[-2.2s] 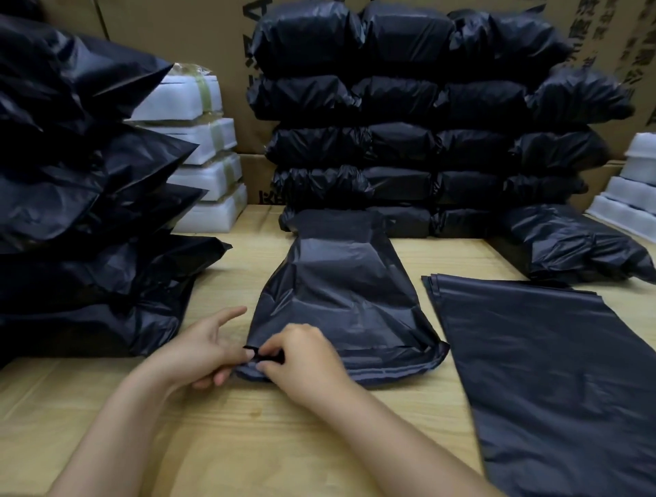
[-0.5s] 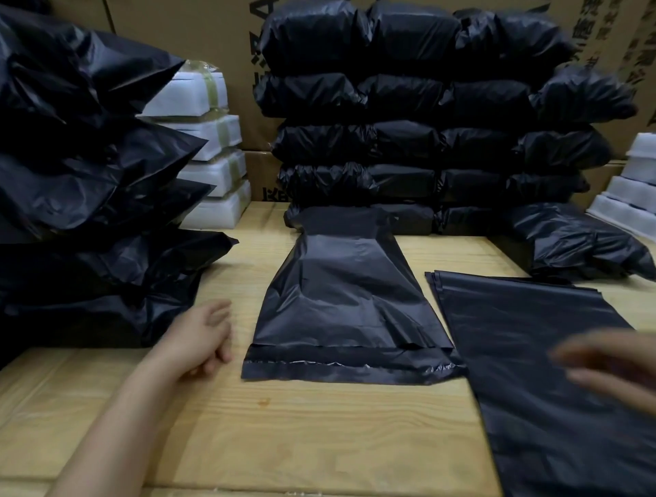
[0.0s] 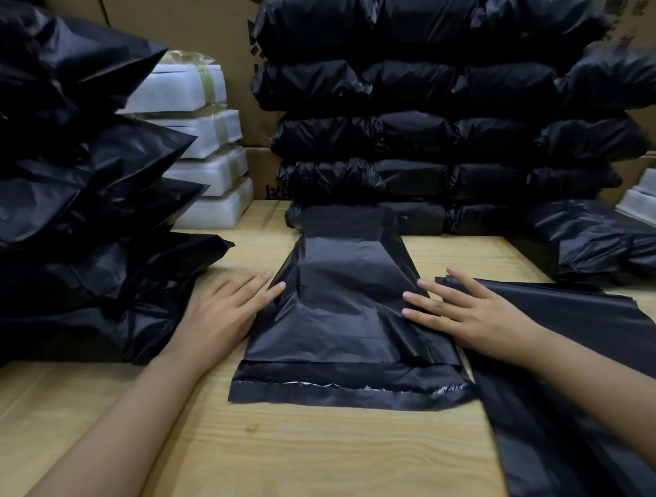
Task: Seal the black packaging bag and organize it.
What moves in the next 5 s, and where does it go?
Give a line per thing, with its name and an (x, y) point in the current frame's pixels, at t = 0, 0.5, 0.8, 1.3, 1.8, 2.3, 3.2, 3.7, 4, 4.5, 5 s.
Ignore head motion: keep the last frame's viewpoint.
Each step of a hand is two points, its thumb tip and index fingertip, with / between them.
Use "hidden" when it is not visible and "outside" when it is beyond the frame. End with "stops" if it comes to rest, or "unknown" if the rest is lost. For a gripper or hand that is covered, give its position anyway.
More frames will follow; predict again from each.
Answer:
black plastic mailer bag: (346, 305) (355, 272) (358, 280) (351, 284) (359, 280) (351, 272) (352, 277) (338, 283) (346, 290) (571, 195) (597, 196)
left hand: (251, 309)/(274, 286) (268, 305)/(269, 318) (260, 272)/(266, 308) (265, 289)/(268, 312) (363, 268)/(350, 225) (359, 268)/(345, 243) (328, 271)/(310, 273) (302, 268)/(299, 273) (297, 277)/(300, 271) (279, 268)/(287, 266) (286, 276)/(284, 264)
right hand: (446, 312)/(410, 302) (452, 276)/(457, 309) (453, 255)/(442, 285) (429, 279)/(428, 285) (448, 267)/(443, 285) (361, 254)/(361, 239) (377, 283)/(432, 296) (406, 274)/(393, 294) (369, 270)/(381, 280) (593, 186)/(626, 220) (631, 175)/outside

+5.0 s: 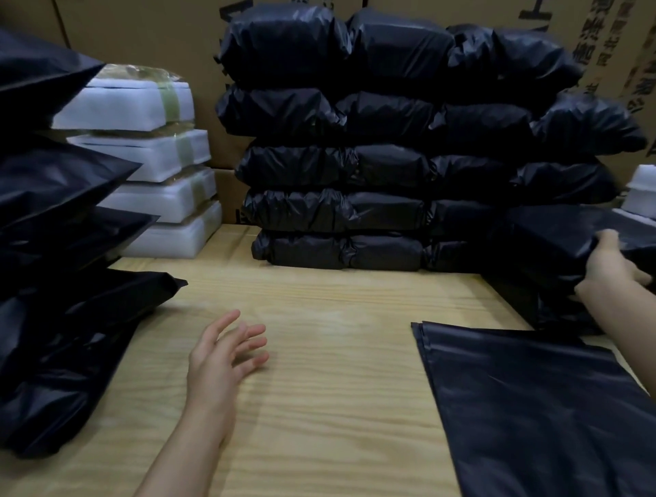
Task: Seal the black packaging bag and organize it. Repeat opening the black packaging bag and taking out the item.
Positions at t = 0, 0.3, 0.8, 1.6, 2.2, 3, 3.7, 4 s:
black plastic mailer bag: (574, 244) (563, 243) (584, 253) stops
black plastic mailer bag: (538, 412) (538, 412) (542, 421) (389, 420) (324, 380) (318, 370) (316, 360) (338, 356)
left hand: (242, 326)/(241, 310) (244, 326)/(244, 309) (246, 327)/(245, 313) (226, 326)/(237, 316) (272, 367)/(272, 358) (324, 468)/(323, 472) (285, 360)/(285, 368) (299, 431)/(306, 424)
right hand: (607, 225)/(633, 271) (594, 219)/(612, 267) (502, 398)/(517, 364) (306, 357)/(321, 354) (292, 342)/(301, 320) (343, 399)/(336, 385) (354, 406)/(331, 383) (363, 403)/(342, 382)

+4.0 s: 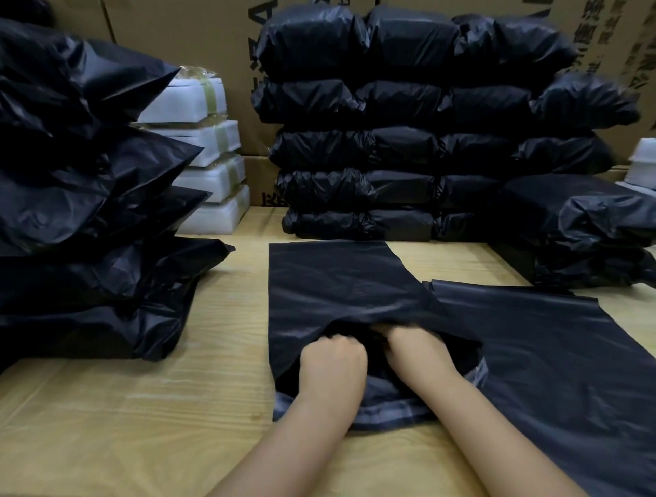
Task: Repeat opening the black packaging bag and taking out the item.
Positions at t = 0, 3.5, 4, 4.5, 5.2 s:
black plastic mailer bag: (359, 318) (364, 305) (341, 329) (349, 262) (352, 269)
white foam package with wooden frame: (184, 97) (318, 144) (380, 274) (384, 359) (365, 380)
left hand: (337, 350)/(341, 348) (314, 303)/(311, 298) (294, 279)/(298, 291) (290, 280)/(301, 283) (306, 263)/(315, 263)
right hand: (386, 334)/(367, 321) (327, 190)/(362, 178) (444, 371)/(463, 301) (463, 416)/(467, 342) (453, 422)/(455, 360)

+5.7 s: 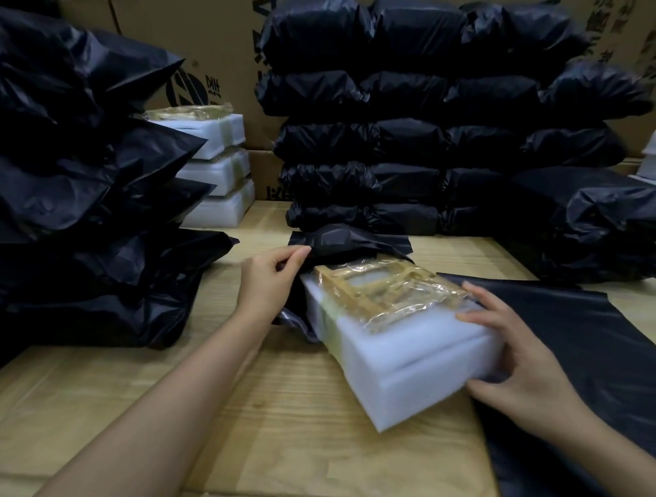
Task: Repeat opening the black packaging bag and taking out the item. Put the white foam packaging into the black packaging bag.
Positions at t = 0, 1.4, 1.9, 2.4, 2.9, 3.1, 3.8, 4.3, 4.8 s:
black plastic mailer bag: (343, 248) (335, 247) (332, 247) (339, 250) (348, 255) (351, 264) (348, 259) (356, 266) (354, 266)
white foam package with wooden frame: (398, 333) (352, 308) (359, 308) (358, 309) (349, 299) (345, 310) (338, 300) (349, 304) (337, 307)
left hand: (306, 251)/(309, 244) (391, 362)/(387, 326) (390, 352)/(379, 328) (379, 348)/(365, 326) (373, 331)/(359, 342) (385, 366)/(365, 336) (407, 384)/(392, 351) (375, 340)/(376, 332) (406, 392)/(383, 353)
right hand: (463, 379)/(454, 320) (387, 359)/(386, 298) (383, 235)/(392, 232) (397, 255)/(392, 275) (418, 274)/(412, 262) (347, 325)/(334, 305) (348, 310)/(344, 277) (443, 302)/(432, 304) (330, 319)/(327, 226)

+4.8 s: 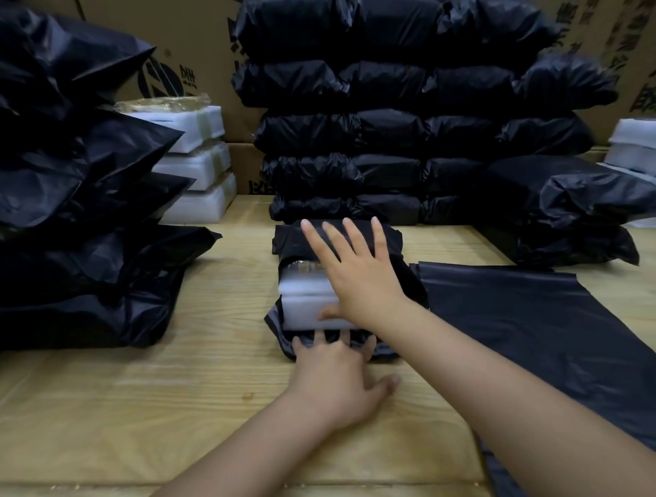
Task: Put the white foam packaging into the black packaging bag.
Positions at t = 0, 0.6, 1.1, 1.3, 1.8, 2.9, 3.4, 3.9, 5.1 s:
black plastic mailer bag: (338, 256) (336, 266) (339, 273) (340, 276) (341, 280) (342, 282) (339, 279) (339, 287) (338, 287)
white foam package with wooden frame: (323, 297) (320, 290) (338, 291) (337, 296) hidden hidden hidden hidden hidden
left hand: (392, 376)/(369, 340) (367, 325)/(356, 347) (347, 325)/(339, 297) (348, 331)/(340, 300) (330, 304)/(320, 308) (332, 302)/(321, 266) (331, 306)/(324, 284) (321, 297)/(314, 261) (277, 326)/(246, 281)
right hand: (316, 310)/(310, 218) (337, 289)/(340, 263) (431, 307)/(418, 293) (435, 311)/(428, 293) (351, 298)/(356, 287) (341, 305)/(353, 269) (341, 310)/(355, 285) (340, 302)/(355, 257) (349, 324)/(356, 293)

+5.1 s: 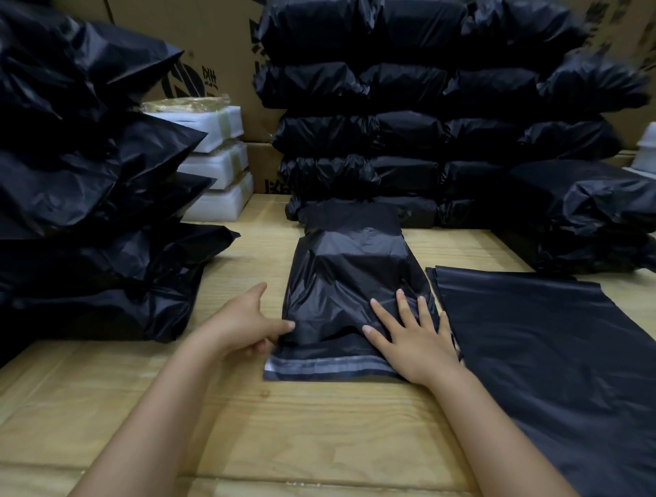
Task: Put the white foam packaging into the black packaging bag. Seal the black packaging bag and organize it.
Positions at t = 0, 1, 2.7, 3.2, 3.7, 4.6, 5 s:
black plastic mailer bag: (354, 289) (360, 286) (354, 286) (356, 289) (358, 288) (359, 285) (359, 264)
adhesive liner strip: (343, 365) (343, 365) (405, 369) hidden hidden hidden hidden
left hand: (293, 326)/(264, 280) (283, 329)/(278, 301) (268, 339)/(272, 307) (270, 338)/(282, 310) (260, 314)/(267, 294) (263, 307)/(296, 281) (288, 293)/(307, 272)
right hand: (364, 326)/(372, 295) (293, 330)/(289, 322) (431, 353)/(438, 353) unknown

